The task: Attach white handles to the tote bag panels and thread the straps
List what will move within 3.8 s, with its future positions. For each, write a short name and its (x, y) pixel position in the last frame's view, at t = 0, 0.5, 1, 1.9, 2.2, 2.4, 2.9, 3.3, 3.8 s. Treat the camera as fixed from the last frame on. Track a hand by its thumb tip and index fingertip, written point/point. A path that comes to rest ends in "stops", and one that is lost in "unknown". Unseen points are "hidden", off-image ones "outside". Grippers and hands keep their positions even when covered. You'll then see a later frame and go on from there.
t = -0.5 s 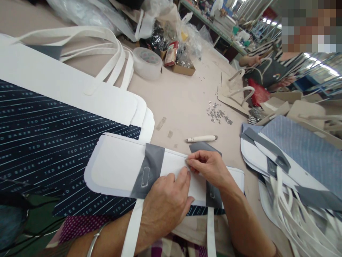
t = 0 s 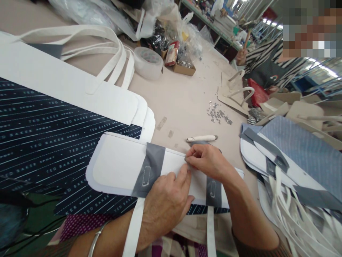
cream-wrapped hand tool: (202, 138) (202, 138) (239, 131) (210, 160) (210, 161) (217, 161) (218, 161) (206, 158) (179, 143)
left hand: (191, 196)/(191, 172) (189, 189)/(189, 162) (188, 186)/(188, 162) (191, 188)/(187, 164) (190, 187)/(188, 165) (190, 187)/(188, 165) (189, 187)/(188, 166) (187, 185)/(189, 169) (189, 187)/(184, 181)
right hand: (191, 159)/(187, 160) (208, 137)/(202, 134) (232, 135)/(235, 128) (231, 147)/(225, 158) (229, 145)/(224, 159) (230, 144)/(222, 160) (231, 143)/(222, 160) (194, 146)/(198, 164) (164, 133)/(176, 150)

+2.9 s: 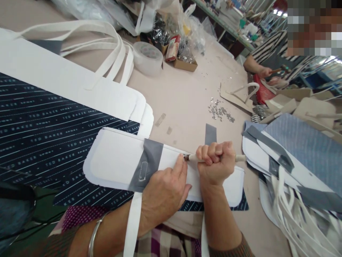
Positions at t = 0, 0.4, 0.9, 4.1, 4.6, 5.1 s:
cream-wrapped hand tool: (214, 158) (199, 153) (170, 140) hidden hidden hidden
navy and white tote panel with handle: (165, 168) (165, 168) (165, 168) (340, 172) (335, 182) (335, 182)
left hand: (186, 184)/(186, 163) (184, 182)/(186, 166) (186, 184)/(181, 178) unknown
right hand: (228, 140)/(219, 157) (189, 142)/(194, 161) (159, 128)/(171, 146) (272, 179)/(282, 176) unknown

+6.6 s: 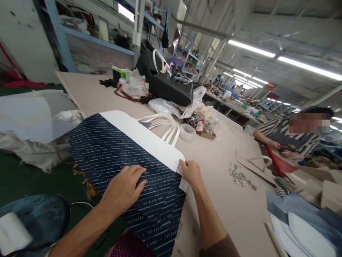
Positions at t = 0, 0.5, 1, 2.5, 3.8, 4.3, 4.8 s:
navy and white tote panel with handle: (131, 168) (135, 171) (200, 244) outside (203, 256) outside (226, 213)
left hand: (145, 178)/(147, 170) (146, 176)/(148, 170) (172, 187)/(174, 178) (214, 233)/(208, 234) (220, 236)/(208, 240) (217, 239)/(210, 239) (225, 232)/(225, 236)
right hand: (180, 159)/(180, 169) (190, 157)/(191, 163) (261, 219)/(265, 230) outside outside outside outside

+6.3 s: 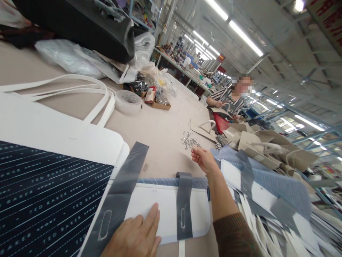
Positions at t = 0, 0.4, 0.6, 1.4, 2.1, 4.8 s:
cream-wrapped hand tool: (215, 199) (215, 199) (215, 199) (215, 199) (215, 199) (214, 186)
small metal washer: (192, 150) (186, 166) (174, 178) (154, 188) (156, 189) (157, 190)
left hand: (153, 232)/(160, 214) (157, 235)/(160, 212) (159, 240)/(161, 214) (160, 240)/(160, 216) (160, 240)/(160, 215) outside/(127, 255)
right hand: (192, 148)/(190, 150) (188, 169)/(186, 164) (175, 181)/(174, 178) (158, 190)/(153, 191) (159, 190)/(156, 190) (212, 188)/(211, 181)

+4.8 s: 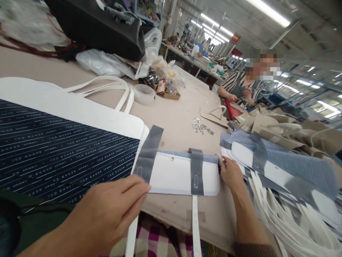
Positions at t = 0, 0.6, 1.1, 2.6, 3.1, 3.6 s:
cream-wrapped hand tool: (223, 161) (215, 155) (186, 155) hidden (158, 137) (160, 139)
left hand: (148, 184)/(156, 183) (165, 169)/(172, 163) (166, 168)/(172, 163) (166, 167)/(171, 164) (164, 168)/(168, 166) (165, 166)/(169, 163)
right hand: (221, 163)/(221, 158) (225, 157)/(229, 150) (204, 145)/(201, 148) unknown

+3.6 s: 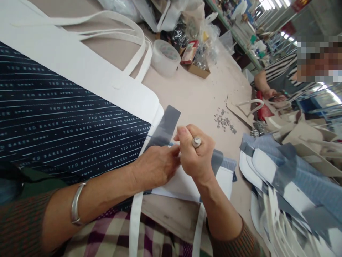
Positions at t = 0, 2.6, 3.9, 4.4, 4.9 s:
cream-wrapped hand tool: (194, 144) hidden (253, 182) stops
navy and white tote panel with handle: (184, 178) (341, 207) (296, 162) stops
small silver pronged badge: hidden hidden (146, 165) (137, 154) hidden
right hand: (182, 129)/(176, 146) (308, 196)/(309, 193) (149, 168)/(148, 166) (134, 153)/(139, 157) unknown

